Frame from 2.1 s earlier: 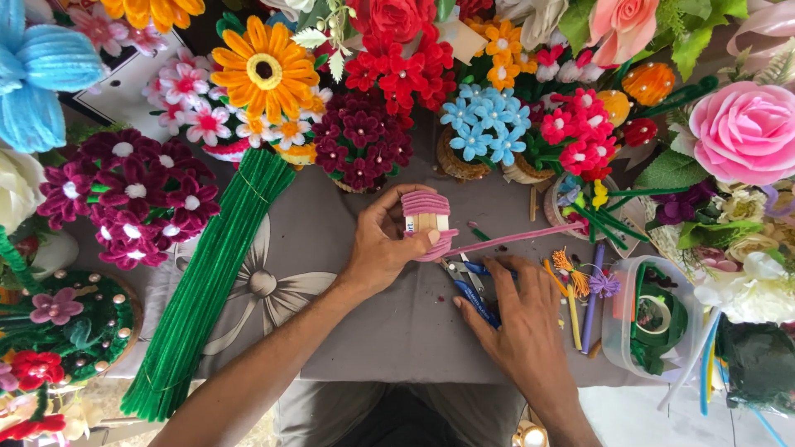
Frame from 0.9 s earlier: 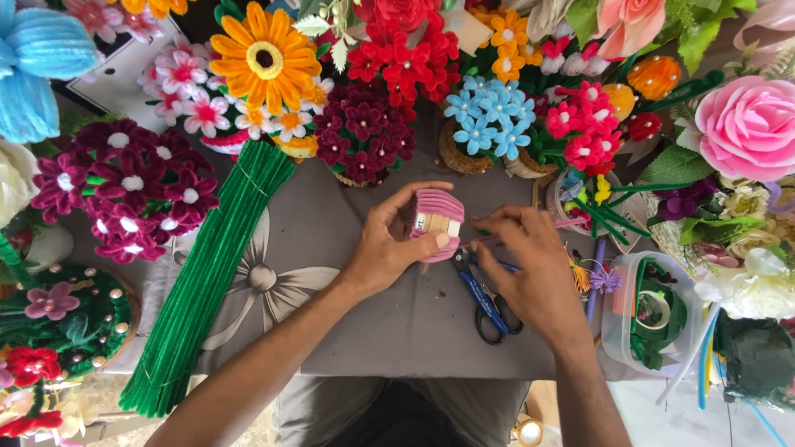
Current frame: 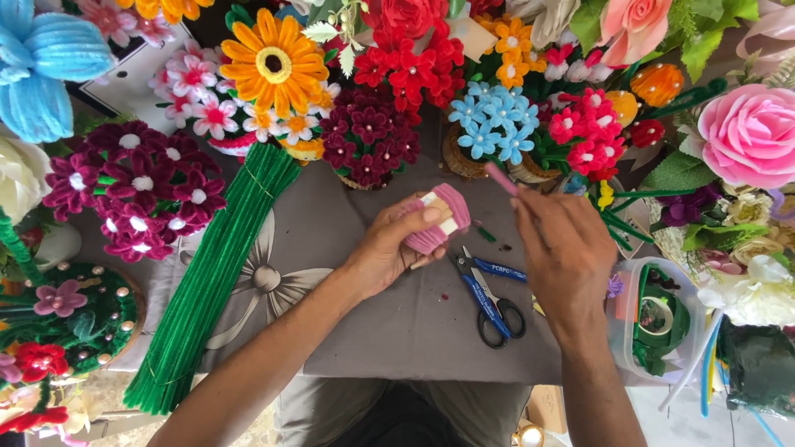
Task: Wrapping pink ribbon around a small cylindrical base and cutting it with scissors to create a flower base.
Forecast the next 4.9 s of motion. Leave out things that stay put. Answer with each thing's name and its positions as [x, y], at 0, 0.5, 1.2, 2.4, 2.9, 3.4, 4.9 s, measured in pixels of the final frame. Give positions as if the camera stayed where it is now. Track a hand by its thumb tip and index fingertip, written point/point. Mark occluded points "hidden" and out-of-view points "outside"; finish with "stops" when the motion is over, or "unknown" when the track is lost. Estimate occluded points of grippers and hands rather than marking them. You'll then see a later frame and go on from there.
small cylindrical base wrapped in pink: [435, 219] [437, 222] [439, 224] [439, 228] [441, 234] [440, 238] [429, 216]
pink pipe cleaner strip: [502, 180] [458, 249] [456, 256] [476, 318] [455, 308] [448, 318] [443, 243]
left hand: [436, 213]/[450, 210] [464, 237]/[459, 196] [464, 245]/[458, 203] [459, 242]/[459, 206] [464, 258]/[467, 226] [465, 265]/[470, 236] [443, 214]/[439, 217]
right hand: [513, 205]/[513, 199] [457, 262]/[457, 255] [452, 267]/[452, 263] [443, 272]/[442, 270] [466, 249]/[462, 236] [460, 255]/[458, 241] [440, 252]/[436, 257]

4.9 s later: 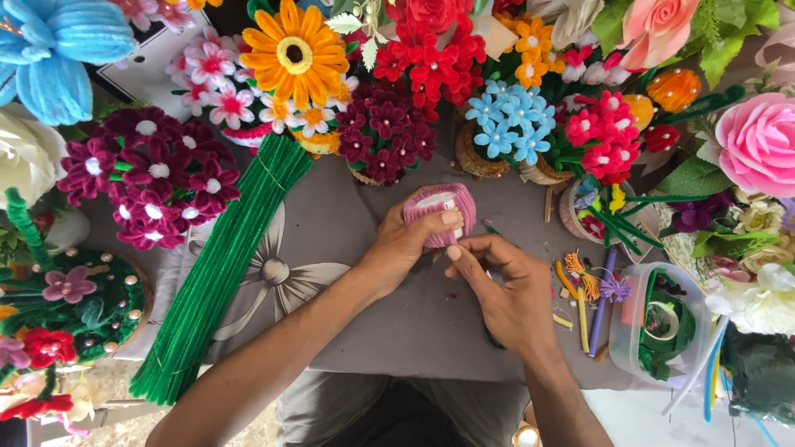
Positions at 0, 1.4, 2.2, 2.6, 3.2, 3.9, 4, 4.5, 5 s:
small cylindrical base wrapped in pink: [440, 214] [443, 219] [441, 214] [443, 216] [448, 220] [445, 216] [445, 217] [451, 221] [458, 222]
pink pipe cleaner strip: [455, 241] [511, 237] [517, 210] [519, 211] [521, 225] [506, 230] stops
blue-handled wire cutters: [497, 288] [497, 288] [512, 273] [507, 267] [504, 267] [502, 281] [497, 284] [502, 303] [502, 303]
left hand: [455, 213]/[450, 215] [457, 233]/[465, 189] [454, 229]/[457, 189] [458, 232]/[458, 191] [466, 238]/[463, 196] [462, 232]/[458, 192] [463, 232]/[458, 192] [470, 241]/[462, 197] [476, 256]/[470, 196]
right hand: [452, 250]/[447, 255] [561, 238]/[551, 226] [501, 303]/[510, 260] [507, 287]/[489, 270] [505, 281]/[494, 296] [489, 299]/[505, 266] [482, 301]/[501, 264] [486, 257]/[495, 244] [480, 243]/[475, 249]

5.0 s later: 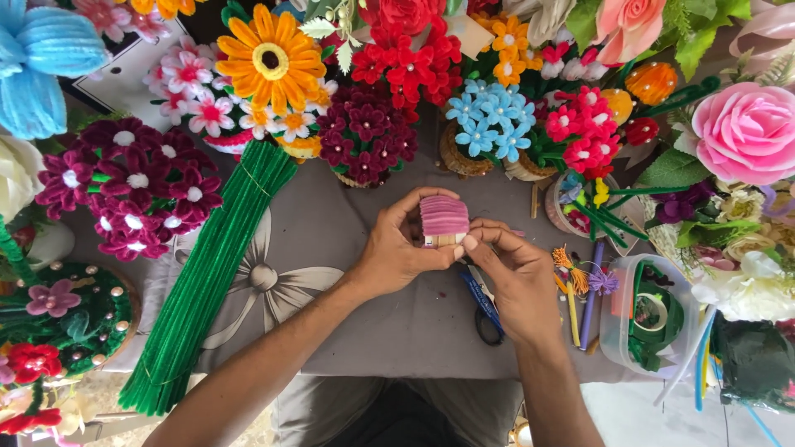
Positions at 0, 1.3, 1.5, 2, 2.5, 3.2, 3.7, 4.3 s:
small cylindrical base wrapped in pink: [443, 221] [444, 228] [443, 227] [444, 228] [442, 229] [440, 234] stops
pink pipe cleaner strip: [517, 233] [458, 245] [455, 241] [463, 252] [475, 303] [462, 301] stops
left hand: [462, 254]/[455, 195] [465, 252]/[458, 199] [465, 252]/[463, 197] [466, 257]/[465, 200] [463, 252]/[463, 202] [460, 255]/[472, 207] [460, 262]/[473, 217] [462, 258]/[468, 216]
right hand: [465, 241]/[461, 247] [462, 260]/[467, 250] [458, 262]/[460, 253] [460, 265]/[461, 260] [453, 265]/[456, 261] [463, 258]/[459, 241] [460, 258]/[458, 243] [466, 252]/[462, 239]

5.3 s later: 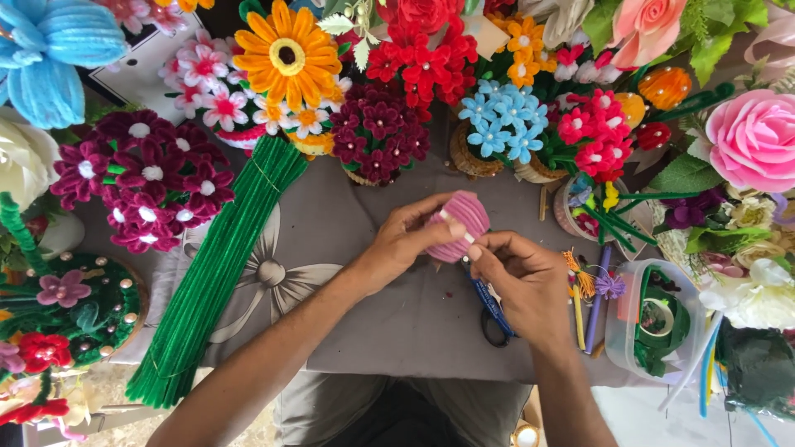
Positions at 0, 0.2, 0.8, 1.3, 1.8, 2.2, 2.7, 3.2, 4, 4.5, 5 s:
small cylindrical base wrapped in pink: [456, 226] [459, 245] [443, 222] [438, 213] [440, 216] [441, 217] [444, 217] [441, 216] [447, 217] stops
pink pipe cleaner strip: [478, 246] [482, 243] [493, 234] [490, 217] [492, 221] [493, 222] [498, 228] hidden hidden hidden hidden
blue-handled wire cutters: [487, 296] [487, 296] [486, 278] [500, 271] [491, 267] [493, 267] [497, 266] [486, 282] stops
left hand: [463, 227]/[470, 197] [472, 260]/[483, 217] [456, 229]/[457, 197] [454, 220]/[449, 185] [456, 224]/[452, 189] [459, 228]/[454, 191] [460, 231]/[454, 192] [460, 227]/[450, 188] [470, 236]/[453, 187] [470, 237]/[454, 186] [469, 248]/[458, 186]
right hand: [470, 249]/[469, 249] [475, 264]/[474, 266] [480, 303]/[508, 255] [496, 288]/[481, 271] [490, 283]/[473, 276] [493, 280]/[477, 285] [495, 281]/[489, 292] [467, 297]/[498, 255] [478, 245]/[478, 232] [476, 243]/[476, 235] [474, 243]/[468, 237]

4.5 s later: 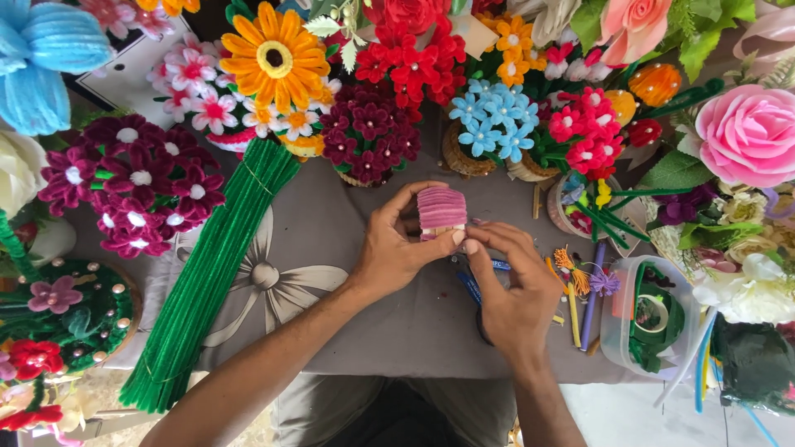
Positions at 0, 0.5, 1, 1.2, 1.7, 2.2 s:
left hand: [463, 237]/[446, 186] [462, 247]/[450, 185] [456, 245]/[448, 188] [459, 244]/[451, 191] [472, 250]/[463, 195] [467, 248]/[465, 199]
right hand: [468, 242]/[468, 234] [467, 243]/[461, 236] [471, 241]/[474, 235] [496, 225]/[497, 222] [467, 255]/[466, 257] [462, 256]/[460, 261]

